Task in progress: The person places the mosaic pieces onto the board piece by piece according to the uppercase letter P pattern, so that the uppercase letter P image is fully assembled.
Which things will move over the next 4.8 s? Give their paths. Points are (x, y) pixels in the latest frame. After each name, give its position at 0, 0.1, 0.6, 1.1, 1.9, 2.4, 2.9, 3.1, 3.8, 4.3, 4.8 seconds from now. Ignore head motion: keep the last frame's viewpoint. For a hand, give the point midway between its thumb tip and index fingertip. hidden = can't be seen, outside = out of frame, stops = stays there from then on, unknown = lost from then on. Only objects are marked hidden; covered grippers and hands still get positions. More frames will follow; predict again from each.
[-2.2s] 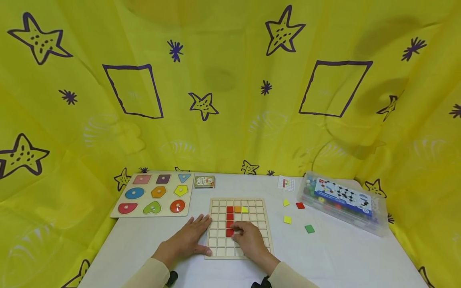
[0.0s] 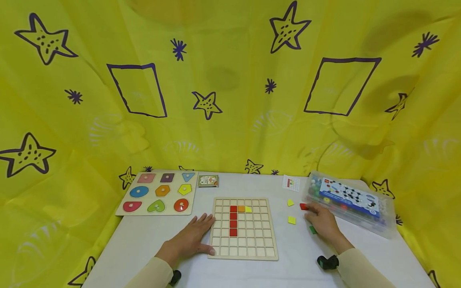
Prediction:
red square mosaic tile: (303, 206) (301, 207) (300, 207) (298, 208) (300, 204) (296, 202) (289, 201) (286, 201) (273, 205) (264, 209) (256, 214)
right hand: (310, 211) (309, 213) (305, 209) (304, 210) (304, 206) (302, 204) (295, 203) (292, 203) (279, 206) (270, 209) (261, 214)

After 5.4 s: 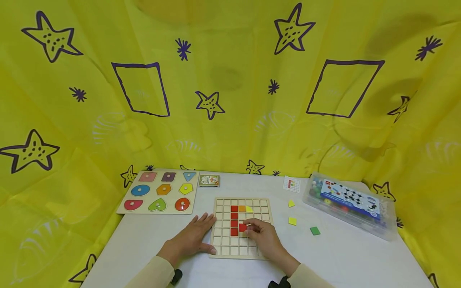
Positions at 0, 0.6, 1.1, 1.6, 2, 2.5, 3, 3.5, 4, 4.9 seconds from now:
red square mosaic tile: (243, 228) (237, 238) (235, 240) stops
right hand: (247, 229) (240, 239) (239, 241) (238, 242) (239, 240) (249, 230) (280, 221) (316, 223) (319, 229) (318, 226)

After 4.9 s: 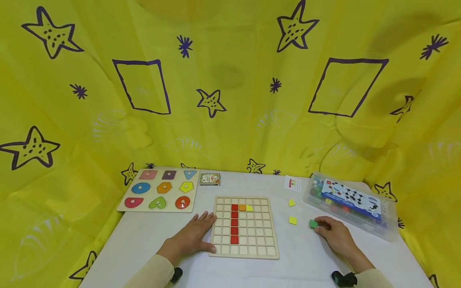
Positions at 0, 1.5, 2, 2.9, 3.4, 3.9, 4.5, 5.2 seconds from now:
green square mosaic tile: (313, 224) (281, 211) (270, 210) (251, 213) (245, 217) (244, 221) stops
right hand: (319, 225) (287, 213) (276, 211) (256, 215) (249, 219) (247, 222) stops

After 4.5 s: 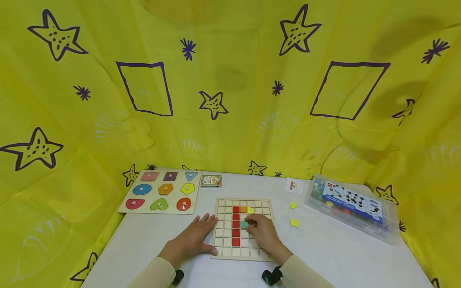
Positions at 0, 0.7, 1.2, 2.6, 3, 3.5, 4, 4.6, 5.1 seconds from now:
yellow quarter-circle mosaic tile: (293, 205) (293, 205) (293, 205) hidden (293, 205) (289, 211) (286, 212) stops
right hand: (249, 225) (249, 224) (252, 219) (293, 201) (294, 205) (293, 211) (288, 214) stops

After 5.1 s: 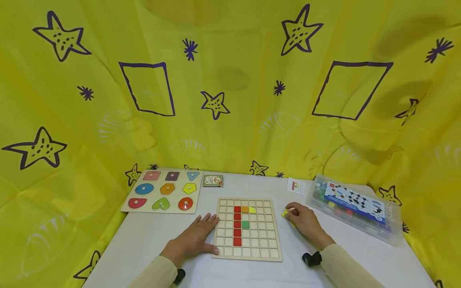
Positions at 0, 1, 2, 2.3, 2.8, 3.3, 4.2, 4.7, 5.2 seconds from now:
yellow quarter-circle mosaic tile: (285, 213) (282, 217) (278, 214) (273, 214) (260, 217) (255, 223) stops
right hand: (290, 214) (287, 216) (282, 214) (278, 214) (264, 218) (258, 223) (256, 224) (256, 222) (273, 218)

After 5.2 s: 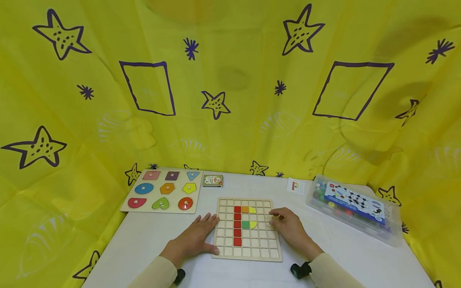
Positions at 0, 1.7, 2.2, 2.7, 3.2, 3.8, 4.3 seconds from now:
yellow square mosaic tile: hidden (295, 223) (294, 217) (287, 212) (279, 209) (268, 207) (261, 208)
right hand: (273, 218) (300, 224) (299, 219) (293, 213) (284, 210) (273, 208) (266, 209)

